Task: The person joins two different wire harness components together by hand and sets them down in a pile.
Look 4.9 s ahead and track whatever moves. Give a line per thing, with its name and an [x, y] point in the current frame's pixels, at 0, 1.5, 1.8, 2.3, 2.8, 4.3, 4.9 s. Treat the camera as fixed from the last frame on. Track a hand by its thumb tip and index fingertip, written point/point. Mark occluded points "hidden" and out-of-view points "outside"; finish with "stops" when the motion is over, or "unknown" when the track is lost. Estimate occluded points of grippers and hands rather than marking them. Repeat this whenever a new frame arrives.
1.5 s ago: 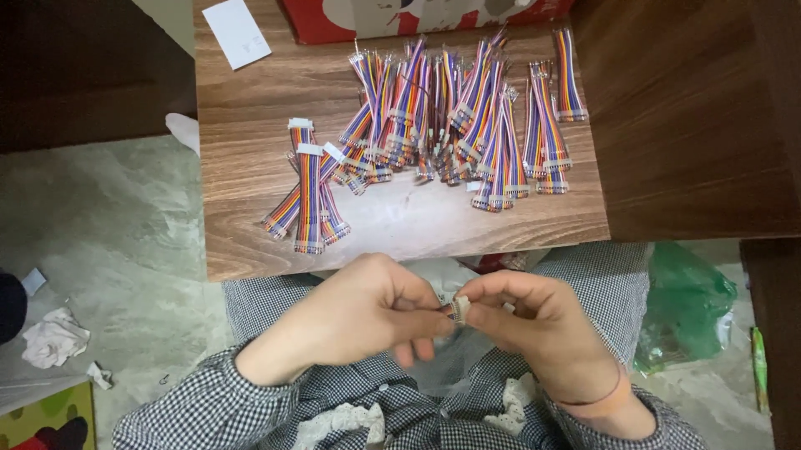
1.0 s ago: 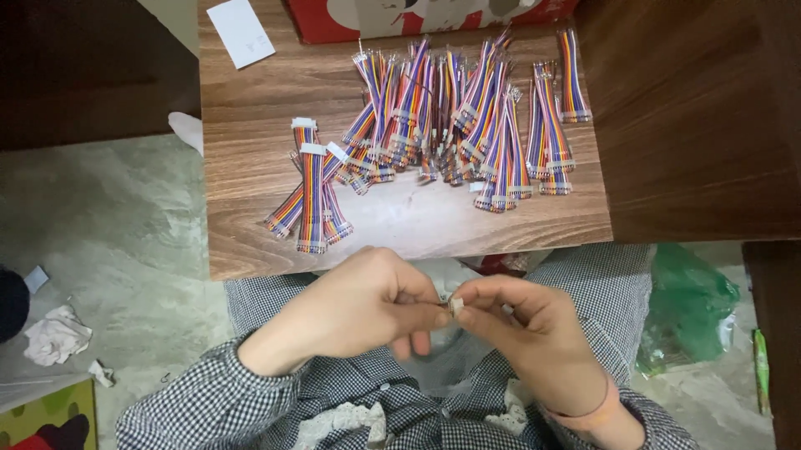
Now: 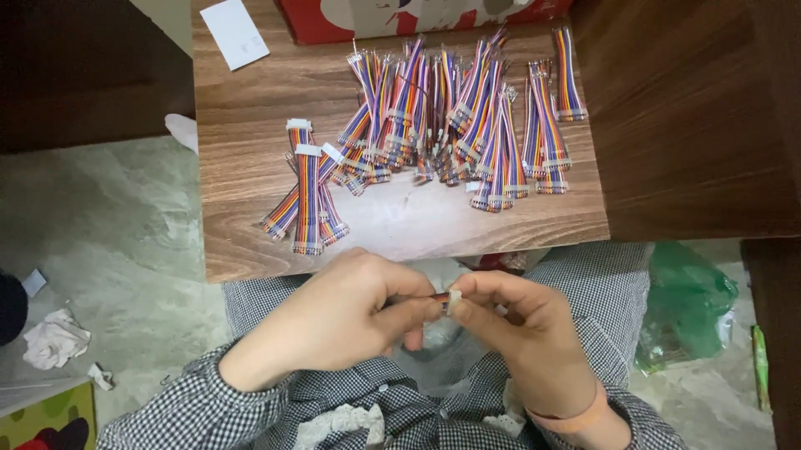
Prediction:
rainbow ribbon cable: [434, 301] [450, 286] [442, 278] [307, 174] [322, 170] stops
white plastic connector housing: [454, 301] [471, 285] [463, 279] [299, 119] [332, 122] stops
rainbow ribbon cable: hidden hidden hidden [507, 148] [474, 221] [443, 239] [425, 316]
left hand: [429, 315]/[418, 342] [445, 305]/[441, 300] [433, 290]/[436, 276] [304, 177]/[298, 150] [454, 249]/[478, 223] [454, 282]/[486, 278] [444, 281]/[470, 281]
right hand: [461, 316]/[454, 289] [482, 291]/[469, 272] [476, 282]/[461, 262] [512, 186]/[533, 181] [507, 256]/[489, 264] [451, 309]/[437, 321] [482, 328]/[457, 311]

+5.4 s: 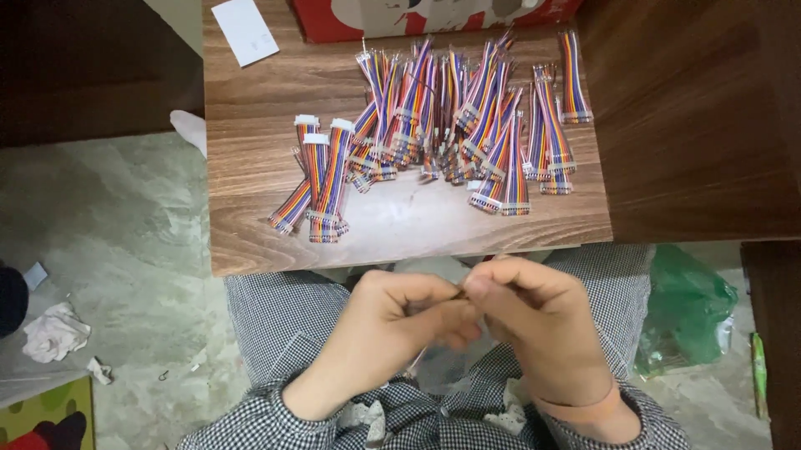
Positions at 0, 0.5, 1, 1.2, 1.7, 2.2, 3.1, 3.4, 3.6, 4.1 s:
rainbow ribbon cable: [448, 301] [449, 303] [435, 331] [441, 341] [445, 335] [441, 333] [422, 343] [441, 330] [441, 327] [437, 316]
white plastic connector housing: hidden [472, 291] [468, 332] [463, 329] [474, 327] [472, 326] [467, 322] [465, 328] [462, 325] [455, 315]
left hand: [469, 316]/[477, 322] [447, 318]/[462, 318] [452, 351]/[464, 357] [455, 360]/[465, 369] [452, 354]/[456, 368] [451, 348]/[445, 370] [447, 346]/[445, 363] [446, 343]/[440, 361] [445, 342]/[438, 361] [443, 333]/[430, 356]
right hand: [481, 290]/[469, 288] [494, 300]/[464, 257] [478, 336]/[459, 315] [473, 336]/[452, 296] [488, 335]/[467, 315] [486, 333]/[467, 313] [478, 334]/[459, 306] [475, 339]/[461, 318] [470, 337]/[456, 317] [463, 323]/[454, 306]

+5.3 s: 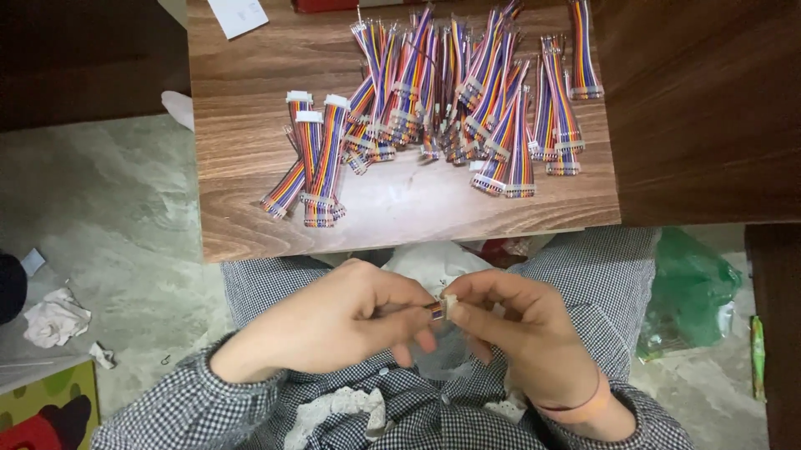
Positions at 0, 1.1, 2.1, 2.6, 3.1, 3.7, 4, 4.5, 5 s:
rainbow ribbon cable: [428, 307] [431, 303] [427, 300] [418, 290] [437, 287] [400, 286] [403, 278] [301, 132] [293, 139]
white plastic connector housing: [449, 306] [444, 303] [442, 301] [454, 290] [459, 285] [455, 284] [454, 282] [329, 100] [328, 101]
left hand: [417, 326]/[428, 345] [421, 321]/[417, 338] [417, 312]/[405, 330] [426, 302]/[422, 284] [428, 311]/[436, 296] [439, 310]/[452, 282] [437, 301]/[446, 277] [326, 137]/[315, 129] [426, 212]/[422, 199]
right hand: [456, 316]/[446, 296] [447, 316]/[440, 297] [443, 311]/[436, 291] [463, 296]/[455, 277] [470, 289]/[458, 271] [470, 290]/[459, 278] [466, 292]/[456, 274] [513, 180]/[543, 168] [520, 177]/[534, 186]

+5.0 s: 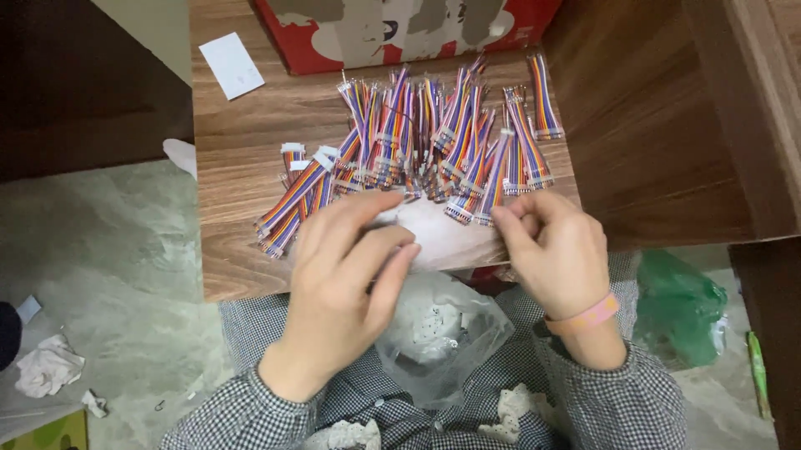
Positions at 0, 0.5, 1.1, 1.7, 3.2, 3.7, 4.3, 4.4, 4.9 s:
rainbow ribbon cable: [496, 177] [493, 167] [449, 245] [440, 256] [428, 289] [428, 323] [432, 331] [432, 334] [401, 357]
white plastic connector housing: hidden hidden hidden [469, 335] hidden [464, 297] [446, 318] [444, 318] [463, 331]
left hand: [412, 250]/[407, 239] [424, 272]/[421, 257] [398, 207]/[436, 207] [447, 276]/[462, 290] [440, 303]/[458, 307] [434, 338]/[450, 334] [438, 346]/[453, 344] [438, 349]/[456, 347] [435, 356]/[436, 370]
right hand: [499, 213]/[512, 220] [502, 205]/[515, 207] [486, 279]/[474, 288] [476, 287]/[447, 313] [485, 294]/[448, 253] [474, 309]/[448, 269] [464, 328]/[430, 304] [465, 334]/[436, 304] [476, 329]/[454, 314]

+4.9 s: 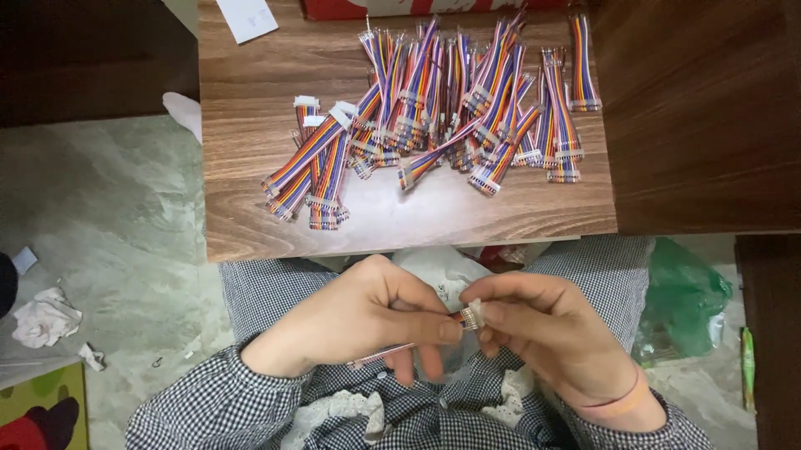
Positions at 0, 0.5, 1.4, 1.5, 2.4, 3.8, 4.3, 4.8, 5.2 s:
rainbow ribbon cable: [419, 337] [417, 338] [446, 320] [447, 318] [438, 306] [433, 307] [369, 241] [294, 165] [284, 142]
white plastic connector housing: [476, 312] [472, 314] [468, 319] [470, 317] [453, 306] [447, 310] [380, 219] [293, 101] [304, 96]
rainbow ribbon cable: [438, 151] [438, 151] [438, 151] [438, 151] [438, 151] [438, 151] [438, 151] [438, 151] [460, 134]
left hand: [450, 338]/[450, 351] [452, 334]/[450, 352] [447, 338]/[441, 354] [448, 337]/[440, 352] [437, 321]/[426, 340] [420, 316]/[407, 333] [345, 223]/[355, 231] [332, 163]/[327, 130] [419, 162]/[418, 145]
right hand: [491, 312]/[467, 295] [490, 313]/[467, 296] [481, 324]/[462, 305] [482, 323]/[463, 302] [461, 320]/[453, 304] [451, 321]/[445, 298] [452, 323]/[440, 314] [416, 307]/[421, 289] [407, 310]/[406, 291]

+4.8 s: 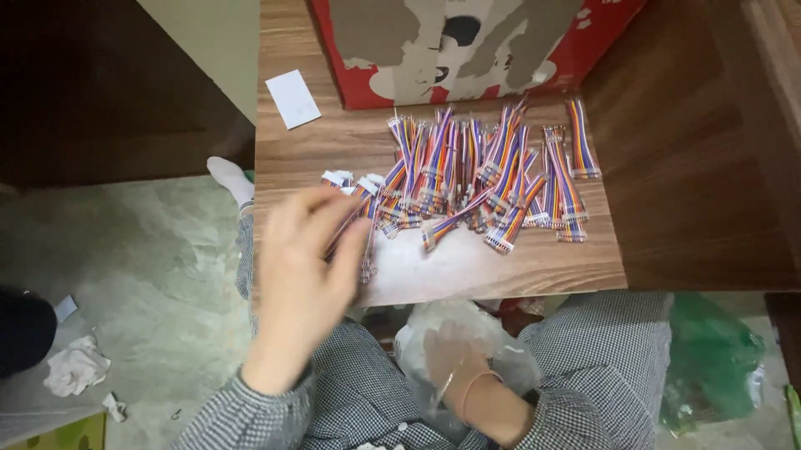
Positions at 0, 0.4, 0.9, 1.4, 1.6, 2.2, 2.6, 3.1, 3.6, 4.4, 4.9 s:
rainbow ribbon cable: [333, 231] [323, 212] stops
rainbow ribbon cable: [457, 216] [476, 209] [433, 244] [441, 259] [448, 277] [492, 327] [468, 327] [463, 376] [476, 340] [475, 351] [481, 361]
handful of white connector housings: hidden hidden hidden [482, 385] [503, 401] [535, 377] [527, 377] [576, 354] [559, 344] [523, 347] [515, 348]
left hand: [366, 230]/[362, 202] [441, 234]/[441, 221] [420, 251]/[422, 235] [419, 266]/[419, 250] [443, 296]/[447, 272] [490, 357]/[514, 331] [484, 352]/[502, 339] [480, 353]/[500, 347] [486, 361]/[494, 360] [468, 367]/[485, 358] [478, 370]/[494, 372]
right hand: [432, 360]/[436, 342] [422, 363]/[421, 343] [416, 363]/[420, 348] [459, 355]/[452, 382] [488, 368]/[466, 380] [493, 376]/[482, 374] [485, 386]/[477, 383] [522, 353]/[496, 344] [503, 339]/[493, 336] [508, 345]/[488, 317] [500, 346]/[477, 313]

